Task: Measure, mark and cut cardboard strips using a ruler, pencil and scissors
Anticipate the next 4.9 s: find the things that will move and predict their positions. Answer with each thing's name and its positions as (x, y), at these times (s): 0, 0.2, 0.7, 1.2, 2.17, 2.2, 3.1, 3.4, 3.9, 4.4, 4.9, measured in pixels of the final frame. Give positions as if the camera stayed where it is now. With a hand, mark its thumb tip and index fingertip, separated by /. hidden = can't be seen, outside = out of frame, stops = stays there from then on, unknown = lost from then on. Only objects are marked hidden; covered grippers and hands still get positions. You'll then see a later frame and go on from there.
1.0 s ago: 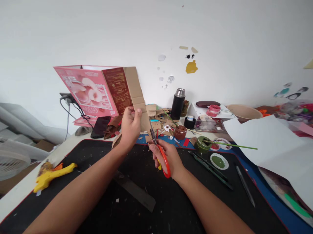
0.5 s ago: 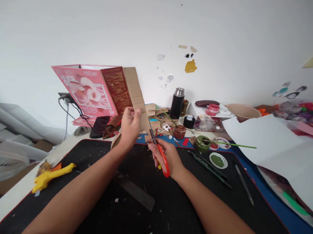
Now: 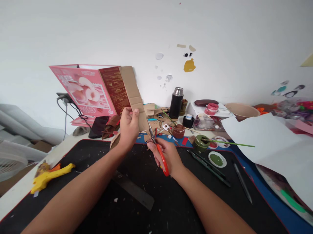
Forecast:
brown cardboard strip: (135, 99) (135, 100) (134, 100) (132, 98) (136, 97) (137, 97) (140, 104) (140, 105) (140, 105) (140, 103) (140, 103)
left hand: (138, 108)/(137, 110) (137, 108)/(136, 110) (136, 108)/(136, 111) (133, 108)/(133, 111) (140, 107)/(137, 111) (140, 107)/(137, 111) (143, 112)/(142, 116) stops
right hand: (147, 143)/(148, 148) (148, 142)/(148, 148) (147, 143)/(149, 148) (146, 144)/(150, 150) (140, 153)/(145, 148) (141, 153)/(145, 148) (148, 142)/(155, 152) (149, 143)/(156, 152) (150, 143)/(158, 152) (145, 142)/(148, 148) (145, 143)/(145, 147)

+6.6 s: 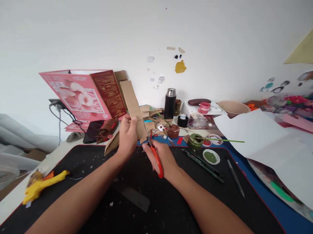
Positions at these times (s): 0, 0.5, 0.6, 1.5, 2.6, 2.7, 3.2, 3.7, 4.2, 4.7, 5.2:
brown cardboard strip: (134, 109) (132, 109) (130, 110) (131, 112) (132, 114) (132, 114) (132, 114) (136, 117) stops
left hand: (137, 115)/(136, 119) (137, 111)/(138, 117) (134, 109)/(137, 117) (133, 110)/(137, 119) (132, 113)/(134, 124) (132, 113)/(134, 124) (133, 111)/(135, 123) (137, 114)/(137, 126) (136, 115)/(135, 128) (136, 115)/(138, 127) (137, 115)/(138, 126)
right hand: (142, 145)/(148, 154) (142, 146)/(145, 152) (139, 149)/(143, 152) (135, 151)/(139, 149) (142, 147)/(146, 156) (142, 148)/(145, 156) (137, 151)/(142, 153) (134, 154)/(142, 152) (138, 147)/(145, 156) (142, 147)/(149, 155) (143, 147)/(148, 156)

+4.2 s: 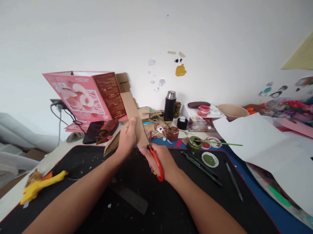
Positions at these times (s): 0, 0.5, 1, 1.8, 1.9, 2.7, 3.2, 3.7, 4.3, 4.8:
brown cardboard strip: (135, 119) (136, 119) (137, 119) (139, 121) (139, 121) (139, 122) stops
left hand: (136, 117)/(135, 129) (136, 117)/(138, 128) (137, 117)/(138, 128) (140, 118)/(139, 131) (140, 118)/(139, 130) (140, 119)/(139, 130) (142, 117)/(143, 128) (143, 117)/(141, 129) stops

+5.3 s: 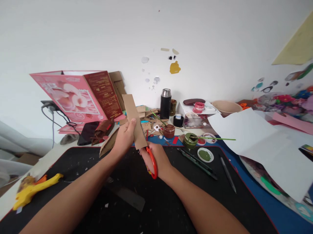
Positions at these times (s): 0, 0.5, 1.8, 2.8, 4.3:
brown cardboard strip: (134, 121) (135, 122) (140, 126) (139, 126) (136, 131)
left hand: (139, 117)/(138, 130) (139, 118)/(138, 130) (144, 122)/(140, 135) (144, 121)/(141, 135) (139, 118)/(136, 128)
right hand: (137, 147)/(138, 152) (137, 148)/(139, 154) (143, 151)/(139, 152) (138, 149)/(139, 151) (143, 154)/(137, 152)

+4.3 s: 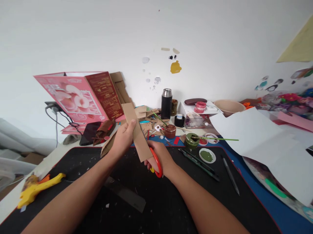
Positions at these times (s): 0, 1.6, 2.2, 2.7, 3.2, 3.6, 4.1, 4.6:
brown cardboard strip: (136, 131) (141, 136) (137, 134) (138, 134) (141, 136) stops
clear plastic ruler: (121, 192) (121, 192) (121, 192) (121, 192) (121, 192) (121, 192) (122, 192) (114, 179)
left hand: (139, 118)/(137, 129) (142, 122)/(140, 134) (136, 119)/(135, 131) (138, 120)/(137, 132) (142, 122)/(140, 135) (134, 116)/(136, 133) (113, 190)/(123, 180) (112, 180)/(109, 181)

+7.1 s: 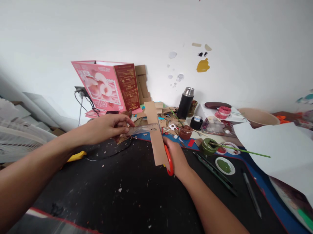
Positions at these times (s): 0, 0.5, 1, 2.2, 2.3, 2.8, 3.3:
clear plastic ruler: (129, 131) (129, 131) (130, 131) (124, 130) (119, 128) (104, 118) (118, 129)
left hand: (131, 131)/(133, 129) (132, 130)/(134, 128) (133, 131)/(134, 129) (130, 133)/(136, 126) (125, 130)/(130, 126) (119, 114)/(118, 113) (132, 126)/(130, 124)

